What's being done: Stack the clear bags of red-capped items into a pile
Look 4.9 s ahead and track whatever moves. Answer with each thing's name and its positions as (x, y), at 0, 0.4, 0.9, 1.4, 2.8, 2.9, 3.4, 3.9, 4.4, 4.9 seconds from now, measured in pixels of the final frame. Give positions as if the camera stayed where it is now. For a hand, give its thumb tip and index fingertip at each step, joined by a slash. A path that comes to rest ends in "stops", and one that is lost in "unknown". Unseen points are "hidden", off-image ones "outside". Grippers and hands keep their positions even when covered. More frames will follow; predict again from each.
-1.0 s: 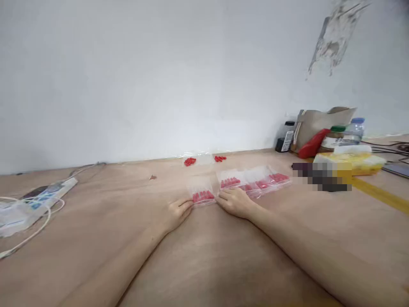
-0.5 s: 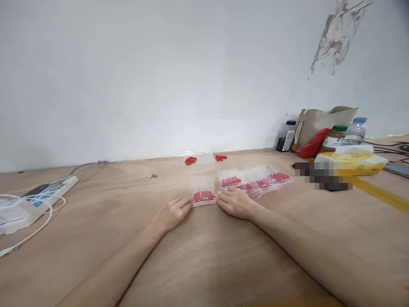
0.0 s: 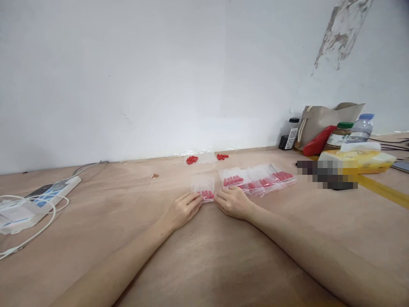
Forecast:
clear bag of red-capped items: (204, 190) (203, 191) (200, 192) (202, 197) (163, 196) stops
clear bag of red-capped items: (232, 177) (232, 177) (232, 177) (233, 179) (209, 193) (208, 192) (208, 191) (203, 192) (206, 191) (207, 195)
left hand: (201, 204)/(205, 199) (210, 203)/(211, 203) (189, 205)/(194, 203) (204, 212)/(202, 197) (200, 206)/(204, 204) (200, 205)/(202, 205) (199, 202)/(199, 203) (208, 203)/(211, 202) (199, 202)/(202, 201) (194, 189)/(197, 189)
right hand: (217, 198)/(221, 202) (216, 199)/(219, 203) (219, 198)/(218, 202) (226, 198)/(224, 192) (224, 200)/(222, 203) (224, 200)/(224, 202) (225, 196)/(225, 199) (215, 200)/(216, 203) (221, 197)/(220, 199) (225, 200)/(224, 202)

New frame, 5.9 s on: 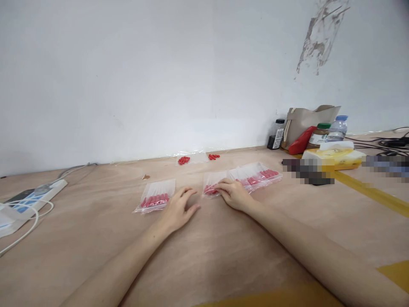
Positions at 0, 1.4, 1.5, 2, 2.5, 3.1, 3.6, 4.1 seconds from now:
clear bag of red-capped items: (215, 184) (198, 186) (198, 186) (202, 185) (197, 194) (161, 195) (156, 196) (156, 196)
clear bag of red-capped items: (242, 179) (242, 179) (242, 179) (242, 179) (242, 179) (232, 184) (207, 191) (205, 188)
left hand: (197, 204)/(198, 193) (206, 197)/(204, 199) (205, 198)/(203, 200) (190, 196)/(190, 197) (199, 191)/(197, 187) (163, 190)/(159, 181) (205, 209)/(206, 197) (194, 202)/(198, 201)
right hand: (220, 189)/(213, 189) (211, 195)/(212, 197) (212, 194)/(212, 197) (219, 189)/(217, 193) (217, 199)/(214, 200) (236, 187)/(224, 188) (222, 206)/(212, 190) (223, 195)/(222, 197)

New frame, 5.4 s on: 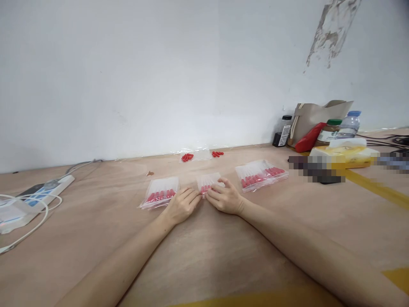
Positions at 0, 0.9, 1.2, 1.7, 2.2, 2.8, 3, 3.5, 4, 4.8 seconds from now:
clear bag of red-capped items: (209, 185) (203, 189) (204, 188) (184, 192) (180, 193) stops
clear bag of red-capped items: (252, 177) (252, 177) (245, 178) (236, 181) (213, 185) stops
left hand: (199, 198)/(201, 198) (199, 201)/(201, 192) (213, 191)/(213, 183) (192, 197)/(191, 188) (209, 200)/(214, 193) (207, 198)/(211, 191) (206, 197)/(210, 192) (203, 194)/(205, 195) (205, 194)/(205, 196) (205, 194)/(208, 195)
right hand: (209, 195)/(210, 197) (215, 201)/(221, 195) (230, 184)/(232, 178) (231, 195)/(223, 184) (223, 199)/(217, 188) (228, 191)/(225, 192) (227, 191)/(225, 192) (231, 191)/(229, 193) (220, 192)/(218, 192) (215, 193)/(215, 195)

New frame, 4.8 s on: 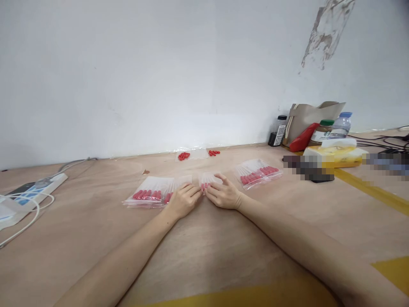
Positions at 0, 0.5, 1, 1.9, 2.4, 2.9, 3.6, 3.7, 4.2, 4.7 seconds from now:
clear bag of red-capped items: (209, 183) (213, 184) (210, 185) (178, 191) (170, 191) stops
clear bag of red-capped items: (249, 175) (249, 175) (249, 175) (242, 177) (211, 184) stops
left hand: (200, 193)/(203, 193) (202, 195)/(203, 197) (207, 197)/(209, 186) (188, 201)/(189, 197) (208, 200)/(211, 191) (207, 199)/(209, 193) (200, 194)/(205, 192) (200, 194)/(204, 193) (203, 197)/(202, 198) (204, 196)/(202, 199)
right hand: (210, 192)/(210, 194) (230, 188)/(232, 191) (223, 198)/(223, 197) (242, 184)/(234, 184) (215, 195)/(206, 189) (227, 190)/(225, 190) (227, 189)/(227, 191) (228, 189)/(228, 191) (218, 193)/(215, 192) (213, 195)/(213, 197)

